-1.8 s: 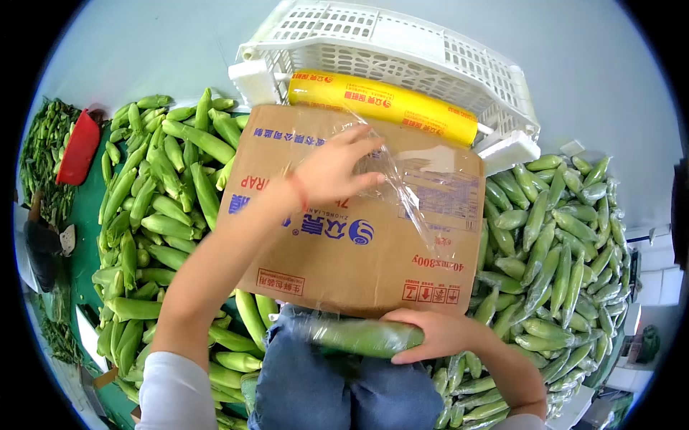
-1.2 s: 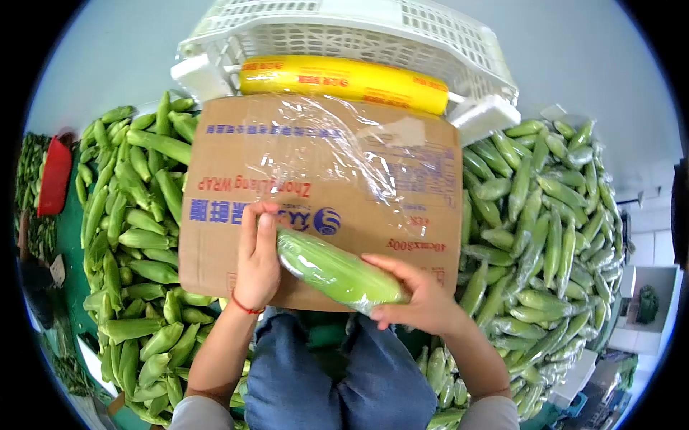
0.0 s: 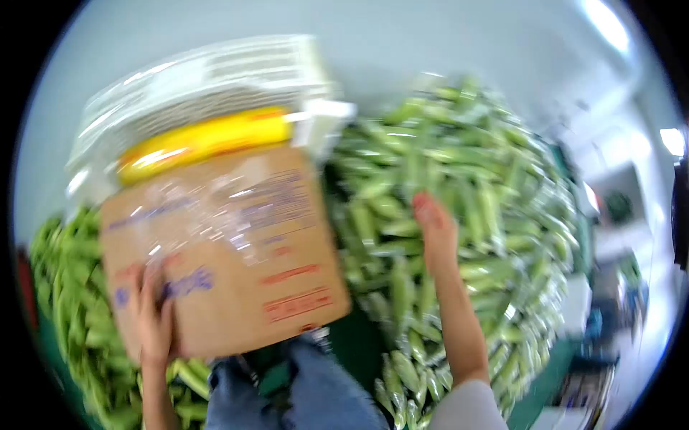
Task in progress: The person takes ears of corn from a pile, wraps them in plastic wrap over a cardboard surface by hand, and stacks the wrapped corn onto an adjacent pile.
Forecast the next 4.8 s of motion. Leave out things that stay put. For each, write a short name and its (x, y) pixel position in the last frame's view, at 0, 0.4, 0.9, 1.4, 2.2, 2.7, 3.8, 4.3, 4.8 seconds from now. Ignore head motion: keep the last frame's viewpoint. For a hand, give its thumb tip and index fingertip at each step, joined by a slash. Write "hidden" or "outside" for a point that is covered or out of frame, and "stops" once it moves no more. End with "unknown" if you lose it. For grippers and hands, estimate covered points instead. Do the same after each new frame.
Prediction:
green ear of corn: (139, 381) (139, 381) (185, 377) (172, 319) (178, 295) (151, 260) (160, 314) (299, 314) (503, 309)
left hand: (165, 303)/(151, 273) (134, 289)/(131, 287) (211, 384)/(192, 384) (200, 332)/(204, 308) (198, 290)/(187, 277) (181, 229)/(175, 188) (138, 278)/(152, 275) (233, 364)/(214, 314) (224, 330)/(214, 298)
right hand: (423, 220)/(423, 201) (296, 260)/(294, 256) (297, 323)/(299, 322) (293, 338)/(295, 331) (216, 292)/(233, 270) (198, 275)/(186, 241) (243, 341)/(229, 304) (257, 281)/(262, 224) (518, 299)/(513, 298)

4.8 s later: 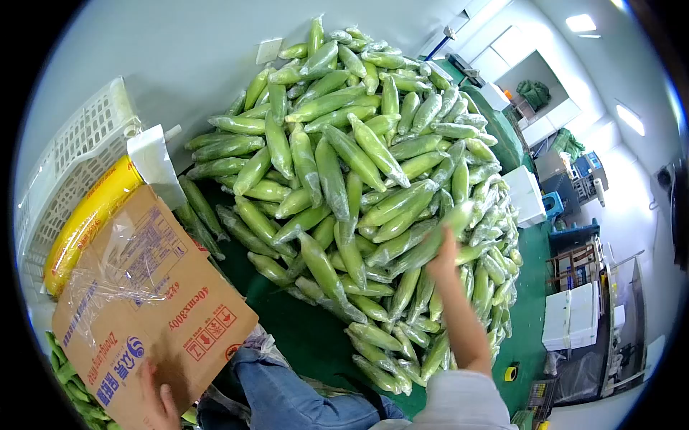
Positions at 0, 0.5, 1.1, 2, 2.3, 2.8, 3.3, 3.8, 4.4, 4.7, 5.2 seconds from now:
green ear of corn: (202, 428) (202, 428) (202, 428) (156, 370) (147, 358) (157, 358) (113, 321) (116, 328) (174, 383) (153, 379) (161, 368)
left hand: (167, 385)/(147, 360) (118, 373)/(96, 355) outside (154, 392)/(138, 367) (165, 402)/(139, 389) (140, 376)/(119, 362) (99, 331)/(89, 323) (99, 309)/(79, 275) (109, 363)/(78, 339) (80, 353)/(82, 338) (145, 402)/(163, 389)
right hand: (445, 224)/(440, 224) (201, 308)/(191, 294) (227, 338)/(226, 336) (214, 358)/(212, 350) (151, 355)/(137, 325) (147, 347)/(154, 326) (131, 335)/(101, 314) (124, 339)/(99, 321) (148, 367)/(163, 386) (143, 382)/(143, 391) (99, 311)/(72, 279)

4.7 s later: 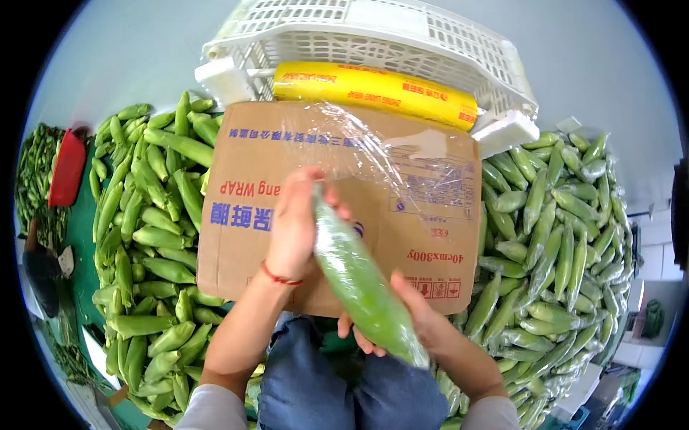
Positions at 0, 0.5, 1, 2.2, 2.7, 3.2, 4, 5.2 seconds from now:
green ear of corn: (363, 282) (443, 293) (582, 218) hidden hidden hidden hidden hidden
green ear of corn: (209, 168) (209, 168) (209, 168) (209, 168) (181, 181) (357, 258) (347, 245) (346, 250)
left hand: (305, 178)/(320, 170) (324, 290)/(339, 288) (394, 271)/(416, 223) (191, 203)/(186, 197) (195, 235)/(175, 197) (331, 279)/(337, 239) (345, 219)/(331, 164) (282, 179)/(293, 187)
right hand: (386, 288)/(341, 281) (569, 261)/(561, 207) (562, 227)/(562, 226) (434, 285)/(434, 286) (431, 289)/(433, 289) (385, 261)/(395, 242) (355, 254)/(369, 227) (368, 300)/(378, 246)

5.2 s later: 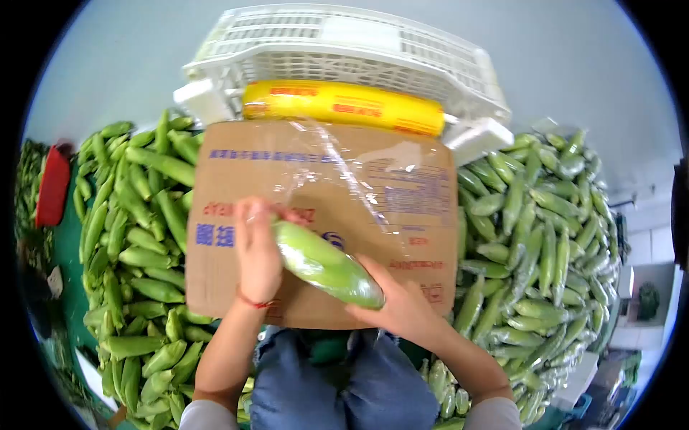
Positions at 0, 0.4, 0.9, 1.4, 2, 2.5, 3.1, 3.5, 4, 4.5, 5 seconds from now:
green ear of corn: (326, 264) (432, 312) (559, 201) hidden hidden hidden hidden hidden hidden hidden hidden
green ear of corn: (173, 218) (173, 218) (173, 218) (173, 218) (175, 218) (335, 279) (316, 263) (329, 308) (318, 271) (314, 264) (341, 276)
left hand: (262, 200)/(273, 207) (328, 317)/(327, 299) (367, 287)/(387, 250) (255, 210)/(253, 205) (195, 234)/(169, 230) (307, 297)/(335, 272) (251, 224)/(256, 217) (337, 312)/(327, 263) (326, 288)/(315, 241) (323, 185)/(323, 139) (307, 205)/(311, 153)
right hand: (351, 311)/(357, 259) (503, 268)/(502, 211) (565, 201)/(556, 200) (421, 244)/(423, 240) (417, 294)/(418, 296) (420, 308)/(420, 309) (353, 254)/(363, 240) (343, 279)/(360, 269) (347, 290)/(342, 241) (344, 291)/(346, 248) (377, 261)/(314, 306)

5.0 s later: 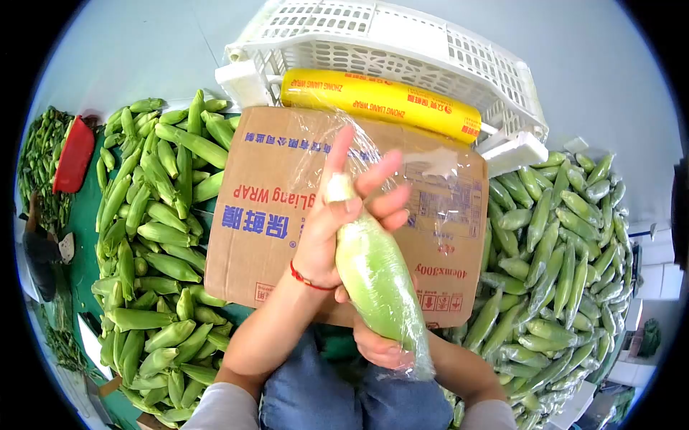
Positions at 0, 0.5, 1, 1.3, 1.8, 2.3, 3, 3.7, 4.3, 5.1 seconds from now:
green ear of corn: (377, 274) (378, 278) (521, 270) (602, 226) hidden hidden hidden hidden hidden hidden
green ear of corn: (209, 186) (209, 186) (209, 186) (209, 186) (209, 186) (209, 186) (246, 187) (352, 242) (353, 275) (345, 204)
left hand: (353, 198)/(361, 146) (278, 228)/(301, 237) (444, 337)/(472, 281) (382, 306)/(410, 273) (300, 179)/(302, 169) (194, 226)/(189, 216) (222, 224)/(213, 187) (284, 276)/(286, 262) (340, 277)/(328, 231) (357, 174)/(365, 132)
right hand: (411, 263)/(345, 302) (450, 301)/(459, 272) (522, 289)/(508, 255) (601, 235)/(595, 231) (449, 230)/(451, 225) (441, 301)/(440, 304) (431, 304)/(432, 303) (387, 245)/(400, 228) (369, 276)/(385, 250) (365, 233)/(368, 194)

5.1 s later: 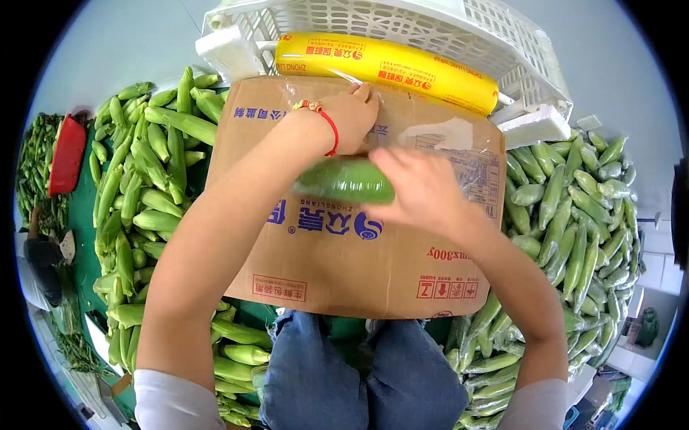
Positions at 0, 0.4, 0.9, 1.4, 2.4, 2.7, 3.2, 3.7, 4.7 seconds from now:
green ear of corn: (350, 181) (397, 281) (363, 243) (489, 271) hidden hidden hidden hidden hidden
green ear of corn: (211, 230) (211, 230) (211, 230) (211, 230) (211, 230) (211, 230) (238, 230) (349, 263) (358, 276)
yellow roll of plastic wrap: (388, 70) (388, 70) (388, 70) (388, 70) (383, 67) (367, 63) (377, 64) stops
left hand: (363, 145)/(370, 98) (370, 189)/(377, 144) (275, 175)/(291, 170) (390, 317)/(385, 255) (271, 195)/(267, 190) (224, 298)/(220, 296) (243, 230)/(219, 220) (320, 288)/(352, 259) (352, 281)/(341, 223)
right hand: (374, 213)/(377, 168) (405, 313)/(391, 284) (397, 285)/(385, 241) (548, 249)/(561, 200) (483, 225)/(483, 221) (451, 294)/(452, 290) (439, 295)/(442, 295) (438, 308)/(442, 303) (378, 263)/(402, 239)

